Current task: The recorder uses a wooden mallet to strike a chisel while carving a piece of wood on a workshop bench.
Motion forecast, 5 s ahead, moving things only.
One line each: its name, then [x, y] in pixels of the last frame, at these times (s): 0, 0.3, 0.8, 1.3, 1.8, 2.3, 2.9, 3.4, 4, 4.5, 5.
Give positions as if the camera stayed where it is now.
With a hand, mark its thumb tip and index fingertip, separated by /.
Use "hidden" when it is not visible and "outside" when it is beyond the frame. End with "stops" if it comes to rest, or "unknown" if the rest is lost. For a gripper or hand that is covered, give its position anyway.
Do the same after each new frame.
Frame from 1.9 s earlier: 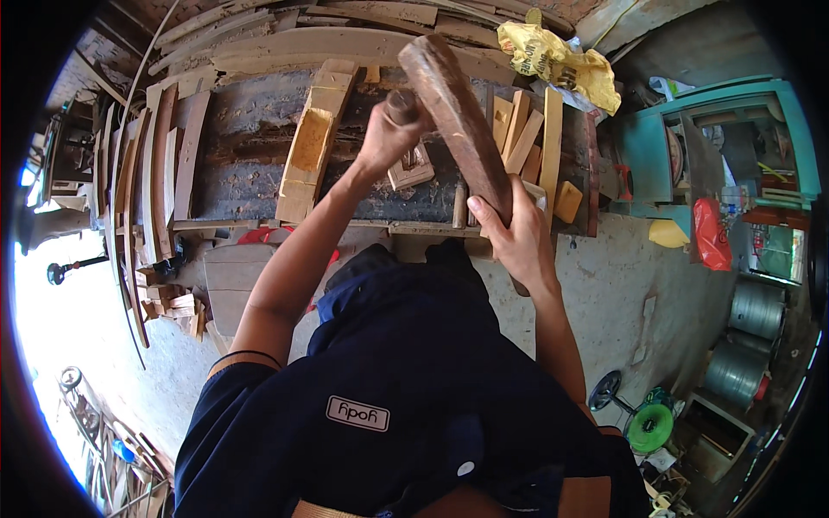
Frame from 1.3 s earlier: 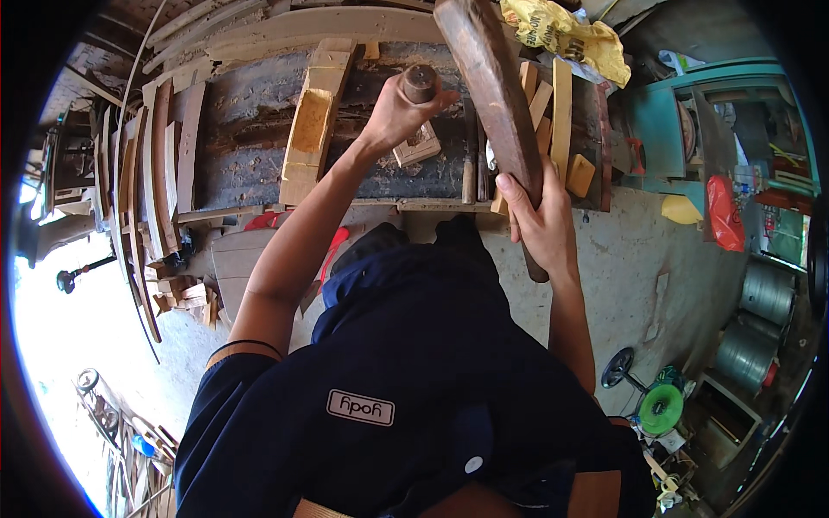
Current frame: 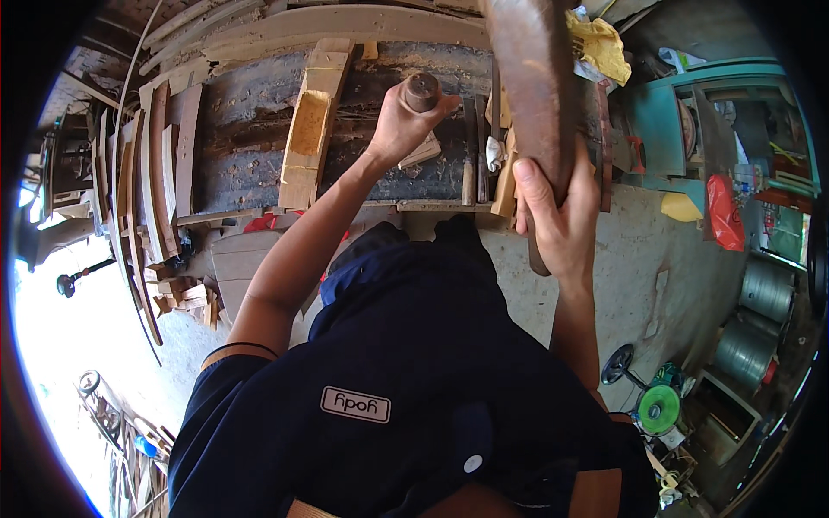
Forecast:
long wooden mallet: [541, 110] [461, 106] [508, 105] [453, 102] [534, 86] [464, 103] [505, 120] [573, 96] [497, 113] [544, 110] [537, 108]
wooden-handled chisel: [418, 97] [411, 109] [409, 91] [408, 98] [402, 91] [404, 93] [399, 89] [445, 126] [406, 91] [449, 108] [475, 126]
left hand: [456, 103]/[438, 102] [452, 111]/[449, 96] [449, 96]/[433, 94] [448, 104]/[445, 91] [442, 92]/[425, 94] [440, 97]/[433, 87] [440, 94]/[422, 93] [482, 134]/[462, 121] [448, 92]/[435, 96] [480, 113]/[463, 111] [493, 136]/[484, 116]
right hand: [513, 161]/[523, 148] [468, 165]/[495, 145] [508, 165]/[516, 160] [463, 164]/[493, 141] [525, 156]/[528, 145] [473, 168]/[499, 145] [502, 176]/[516, 165] [524, 189]/[540, 162] [498, 185]/[513, 170] [539, 184]/[549, 165] [531, 196]/[541, 169]

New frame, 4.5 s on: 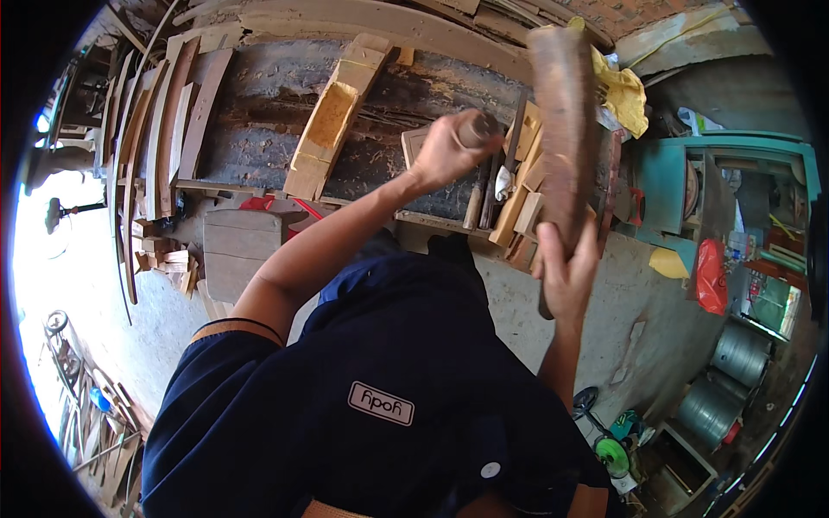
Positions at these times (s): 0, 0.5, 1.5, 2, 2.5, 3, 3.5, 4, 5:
long wooden mallet: [566, 155] [561, 154] [641, 169] [524, 152] [622, 177] [524, 148] [600, 150] [520, 154] [549, 194]
wooden-handled chisel: [474, 133] [494, 155] [468, 121] [421, 91] [455, 114] [418, 92] [458, 122] [439, 109] [340, 185]
small square wood block with carved recess: [417, 146] [417, 146] [417, 146] [417, 146] [417, 146] [417, 146] [417, 146] [417, 146] [439, 148]
left hand: [503, 145]/[487, 139] [510, 168]/[505, 147] [498, 139]/[483, 128] [462, 101]/[447, 107] [486, 128]/[468, 123] [459, 102]/[442, 106] [490, 135]/[475, 127] [475, 120]/[464, 116] [417, 178]/[409, 123]
right hand: [547, 225]/[559, 208] [538, 235]/[552, 211] [577, 232]/[590, 193] [511, 216]/[527, 200] [583, 219]/[580, 184] [519, 210]/[522, 204] [578, 228]/[574, 196] [517, 214]/[524, 209] [541, 239]/[544, 232]

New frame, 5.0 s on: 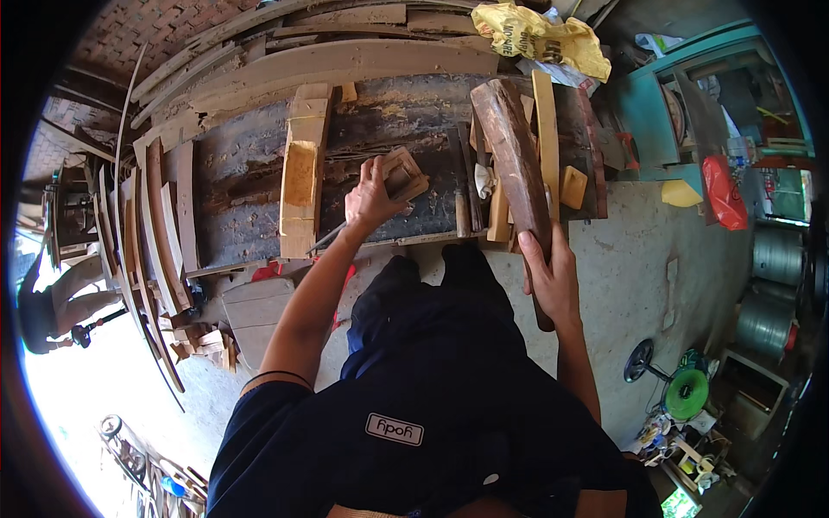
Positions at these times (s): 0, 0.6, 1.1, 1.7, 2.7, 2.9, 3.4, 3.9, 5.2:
long wooden mallet: [521, 181] [523, 178] [514, 180] [509, 171] [452, 154] [486, 144] [515, 129] [532, 102] [506, 113]
wooden-handled chisel: [332, 234] [330, 217] [356, 159] [403, 126] [443, 184] [395, 135] [410, 136] [450, 144] [445, 157]
small square wood block with carved recess: [402, 175] [424, 184] [358, 189] stops
left hand: [401, 204]/[374, 155] [412, 202]/[402, 161] [396, 160]/[386, 127] [446, 129]/[430, 131] [466, 188]/[460, 169] [436, 130]/[425, 136] [441, 118]/[429, 133] [469, 137]/[456, 137] [467, 162]/[458, 144]
right hand: [524, 231]/[531, 219] [524, 230]/[532, 223] [518, 231]/[527, 220] [514, 225]/[523, 210] [479, 228]/[494, 208] [496, 220]/[505, 208] [516, 211]/[520, 194] [513, 206]/[524, 183] [490, 212]/[505, 185]

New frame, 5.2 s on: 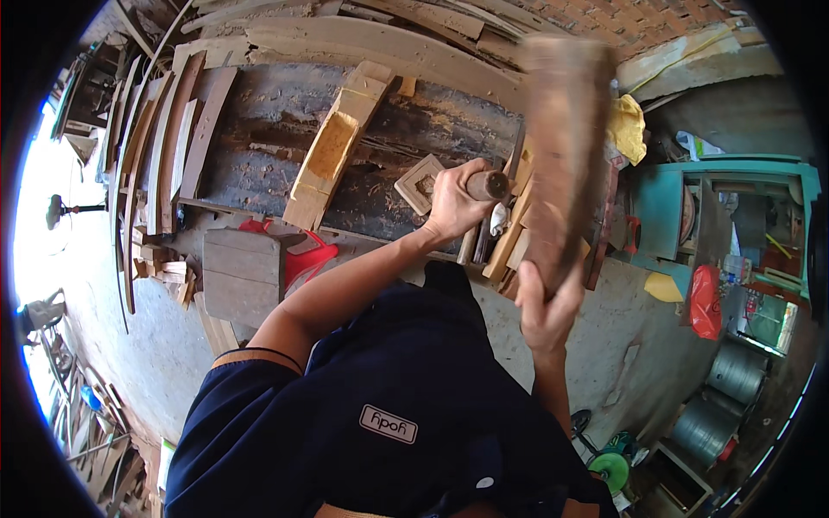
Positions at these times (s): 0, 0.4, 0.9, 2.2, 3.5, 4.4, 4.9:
long wooden mallet: [561, 175] [530, 185] [641, 195] [624, 186] [517, 183] [540, 194] [521, 180]
wooden-handled chisel: [482, 186] [443, 131] [485, 184] [462, 163] [490, 213] [448, 129] [484, 179]
left hand: [500, 200]/[498, 180] [475, 134]/[465, 146] [503, 191]/[498, 183] [493, 169]/[476, 171] [506, 223]/[505, 207] [478, 137]/[462, 145] [510, 189]/[504, 175]
right hand: [513, 256]/[533, 236] [514, 253]/[526, 243] [563, 273]/[584, 231] [566, 260]/[579, 229] [517, 262]/[537, 242] [522, 260]/[533, 249] [513, 251]/[530, 238]

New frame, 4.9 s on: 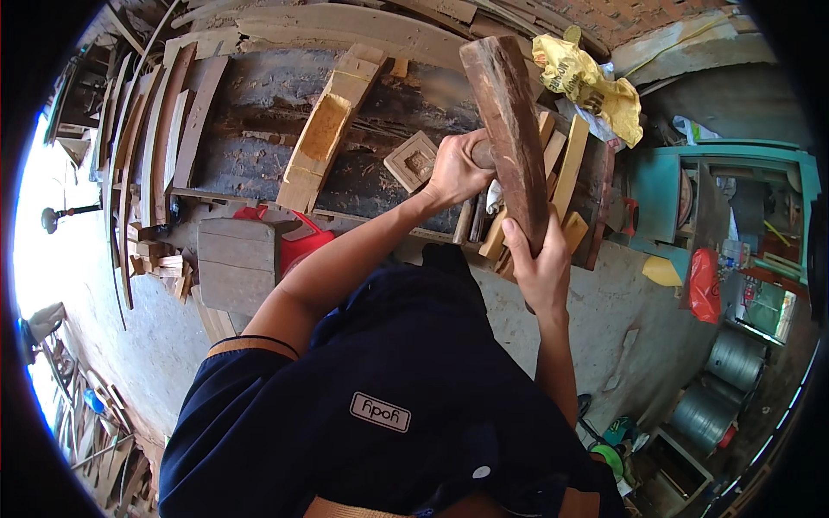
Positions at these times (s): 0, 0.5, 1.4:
long wooden mallet: [517, 153] [525, 149] [542, 204]
wooden-handled chisel: [479, 154] [474, 119] [366, 168]
left hand: [506, 164]/[500, 150] [497, 118]/[492, 115] [423, 186]/[427, 140]
right hand: [511, 224]/[528, 212] [510, 214]/[522, 207] [524, 250]/[536, 243]

